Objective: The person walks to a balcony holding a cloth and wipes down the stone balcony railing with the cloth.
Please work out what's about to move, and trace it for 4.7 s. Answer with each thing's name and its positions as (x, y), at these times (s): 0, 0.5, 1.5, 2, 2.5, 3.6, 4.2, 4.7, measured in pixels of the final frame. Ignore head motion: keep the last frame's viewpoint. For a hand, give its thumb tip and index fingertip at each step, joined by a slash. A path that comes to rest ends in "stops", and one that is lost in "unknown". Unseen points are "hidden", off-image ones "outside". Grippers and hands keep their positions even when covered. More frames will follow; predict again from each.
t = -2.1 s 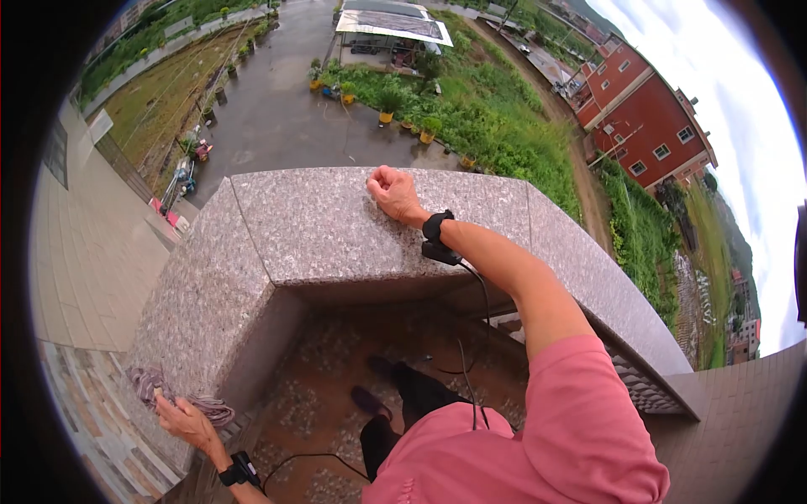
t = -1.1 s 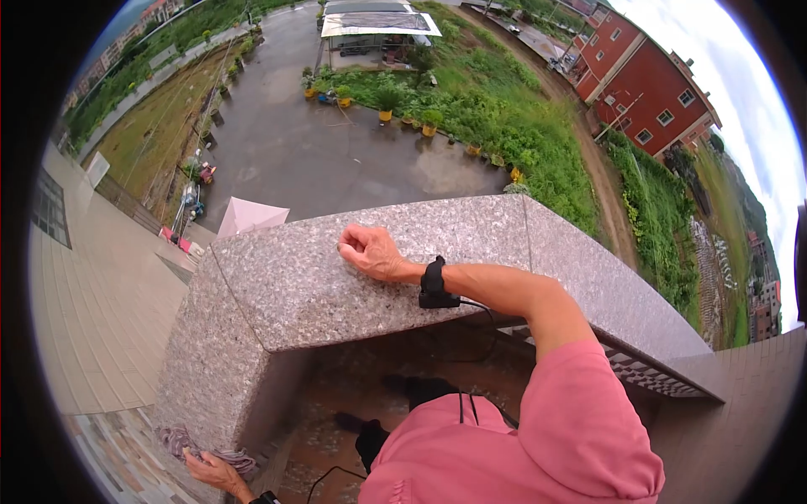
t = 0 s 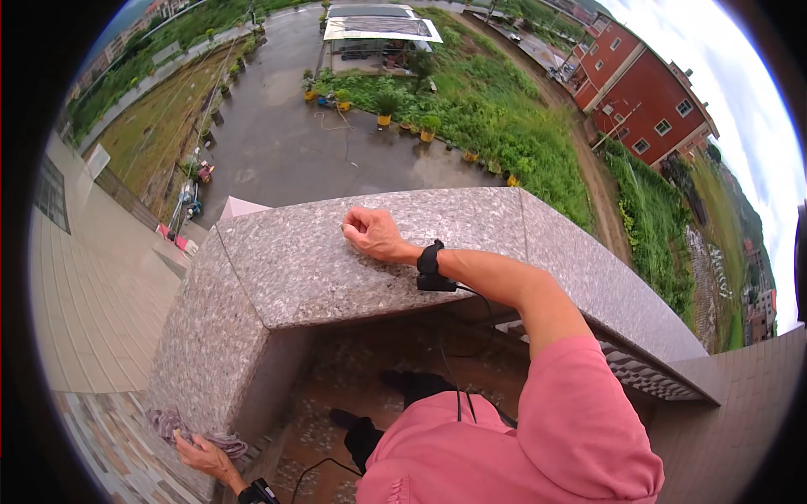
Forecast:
purple-grey striped cloth: (188, 435) (201, 414) (232, 314) (193, 445) (204, 427) (218, 378) (215, 414) (229, 338)
left hand: (190, 434)/(173, 427) (203, 408)/(186, 397) (258, 335)/(249, 316) (202, 461)/(188, 453) (204, 419)/(190, 412) (228, 403)/(216, 389) (209, 421)/(192, 408) (206, 335)/(179, 315)
right hand: (347, 225)/(350, 225) (347, 225)/(351, 225) (348, 223)/(352, 223) (347, 221)/(352, 222) (348, 223)/(353, 223) (348, 220)/(352, 221) (324, 238)/(328, 237) (214, 277)/(207, 299)

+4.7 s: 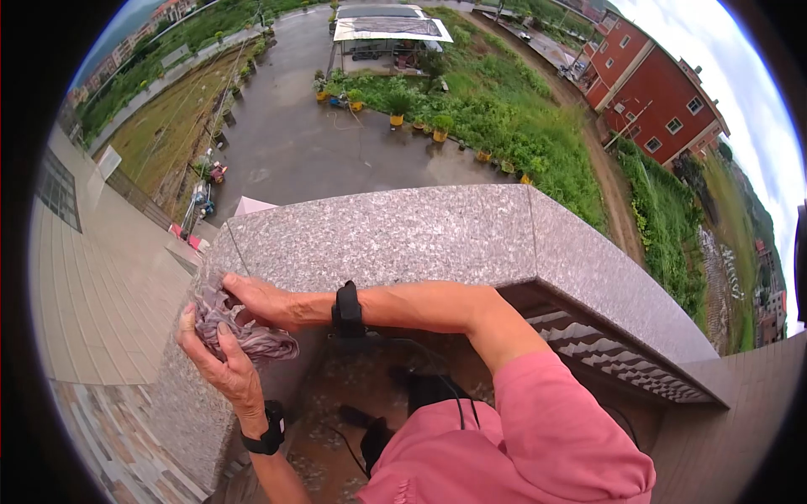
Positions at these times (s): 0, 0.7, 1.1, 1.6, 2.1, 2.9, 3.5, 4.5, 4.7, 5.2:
purple-grey striped cloth: (237, 329) (235, 269) (231, 273) (186, 306) (152, 419) (263, 212) (167, 328) (179, 456) (188, 458) (222, 389)
left hand: (214, 324)/(188, 305) (208, 446)/(191, 444) (210, 452)/(197, 449) (212, 453)/(196, 448) (211, 452)/(195, 448) (210, 453)/(197, 451) (211, 452)/(195, 450) (197, 501)/(186, 497) (198, 497)/(184, 491) (194, 450)/(178, 447)
right hand: (223, 269)/(216, 292) (216, 318)/(215, 265) (205, 303)/(214, 270) (181, 340)/(174, 315) (166, 448)/(152, 433) (253, 220)/(249, 201) (169, 332)/(156, 319) (210, 483)/(186, 479) (224, 476)/(199, 477) (265, 400)/(230, 403)

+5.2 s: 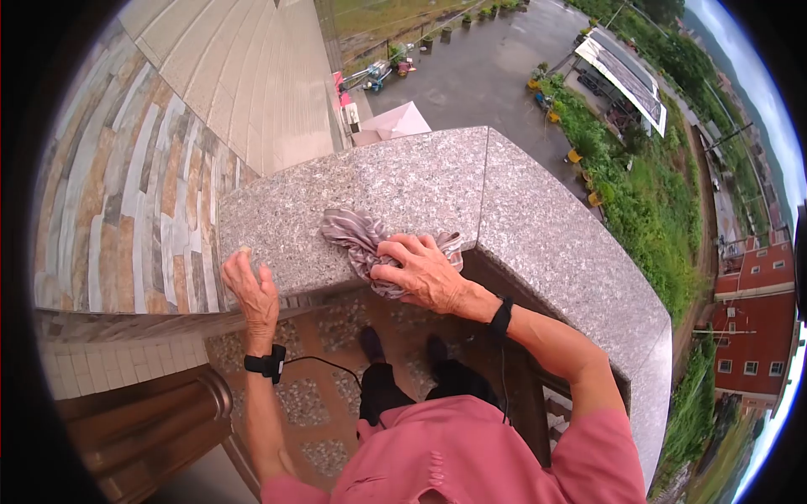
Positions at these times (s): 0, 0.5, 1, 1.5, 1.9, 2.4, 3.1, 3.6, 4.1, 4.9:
purple-grey striped cloth: (376, 249) (477, 224) (426, 214) (307, 244) (309, 245) (312, 244) (318, 238) (314, 243) (310, 248) (303, 247)
right hand: (404, 294)/(377, 270) (478, 273)/(480, 239) (405, 252)/(414, 221) (297, 287)/(294, 257) (296, 288)/(294, 261) (297, 288)/(296, 261) (299, 291)/(299, 259) (300, 292)/(296, 260) stops

